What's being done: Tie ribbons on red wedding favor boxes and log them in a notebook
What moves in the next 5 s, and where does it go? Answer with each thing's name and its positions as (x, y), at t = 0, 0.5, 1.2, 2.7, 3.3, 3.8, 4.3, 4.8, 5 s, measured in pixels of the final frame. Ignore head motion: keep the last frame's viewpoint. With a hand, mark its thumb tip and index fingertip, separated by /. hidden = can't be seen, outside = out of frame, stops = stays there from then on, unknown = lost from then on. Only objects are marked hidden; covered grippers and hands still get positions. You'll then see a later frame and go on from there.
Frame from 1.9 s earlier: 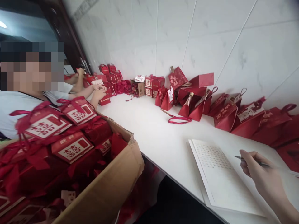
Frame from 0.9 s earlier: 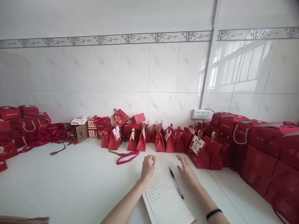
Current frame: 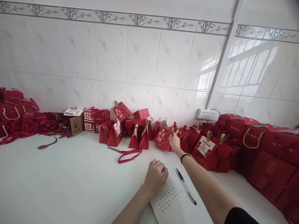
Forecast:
red favor box with gold lettering and gold loop: (163, 138) (166, 175) (167, 176) (173, 189) (173, 185) (175, 189) (176, 191) (175, 182) (179, 184)
left hand: (165, 168)/(165, 176) (157, 155)/(156, 148) (167, 157)/(165, 160) (175, 166)/(181, 165) (179, 164)/(179, 161) (174, 167)/(180, 162) (174, 167)/(179, 162) (173, 165)/(176, 156) unknown
right hand: (170, 133)/(169, 135) (178, 165)/(176, 168) (176, 165)/(178, 157) (177, 171)/(182, 167) (179, 168)/(181, 166) (181, 169)/(180, 167) (182, 167)/(181, 171) (213, 173)/(205, 174) (214, 177)/(200, 177)

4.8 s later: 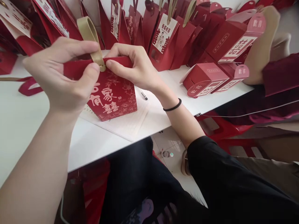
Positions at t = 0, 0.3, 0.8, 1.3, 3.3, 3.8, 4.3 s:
black and clear pen: (143, 95) (143, 95) (143, 95) (143, 95) hidden hidden (136, 92)
red favor box with gold lettering and gold loop: (107, 90) (109, 89) (101, 93) (109, 85) hidden hidden hidden
right hand: (152, 49)/(145, 64) (153, 55)/(138, 70) (104, 64)/(107, 70) (109, 33)/(114, 44) unknown

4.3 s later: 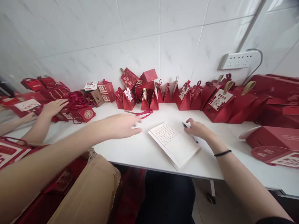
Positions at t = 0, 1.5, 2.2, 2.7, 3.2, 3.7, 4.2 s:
black and clear pen: (190, 132) (184, 132) (184, 133) (193, 126) (180, 132) stops
left hand: (138, 126)/(136, 125) (170, 130)/(170, 122) (171, 131)/(170, 123) (170, 131)/(170, 123) (168, 130)/(168, 123) stops
right hand: (186, 128)/(187, 123) (168, 134)/(175, 137) (169, 134)/(175, 137) (175, 122)/(180, 127) (183, 120)/(177, 115) (218, 103)/(220, 98) (214, 107)/(218, 103)

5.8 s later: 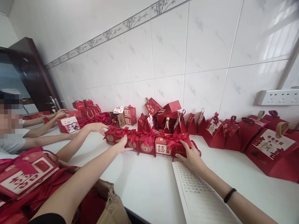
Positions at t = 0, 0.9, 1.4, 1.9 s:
red favor box with white tag and gold loop: (271, 151) (271, 151) (277, 149) (213, 159)
row of red ribbon-tied favor boxes: (147, 143) (143, 134) stops
right hand: (177, 152)/(180, 140) (180, 146)/(183, 131) (281, 137)/(285, 142) (228, 143)/(226, 143)

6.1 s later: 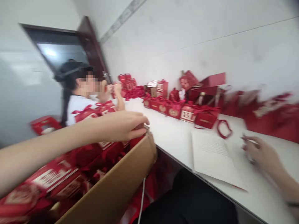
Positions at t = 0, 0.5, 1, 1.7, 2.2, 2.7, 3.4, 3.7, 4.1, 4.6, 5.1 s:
black and clear pen: hidden (262, 117) (223, 126) (219, 129) (217, 128) (235, 131) (248, 136) (248, 136) (248, 136) hidden hidden
red favor box with window and gold loop: hidden outside outside outside outside outside outside outside (230, 130) (217, 134) (218, 134)
left hand: (145, 134)/(147, 131) (226, 137)/(225, 137) (221, 137)/(221, 136) (220, 136)/(221, 136) (221, 136)/(221, 137) (218, 134)/(219, 136) (217, 132)/(218, 134) (217, 130)/(218, 133) (222, 120)/(219, 112) (225, 119)/(224, 119) (225, 119)/(225, 118)

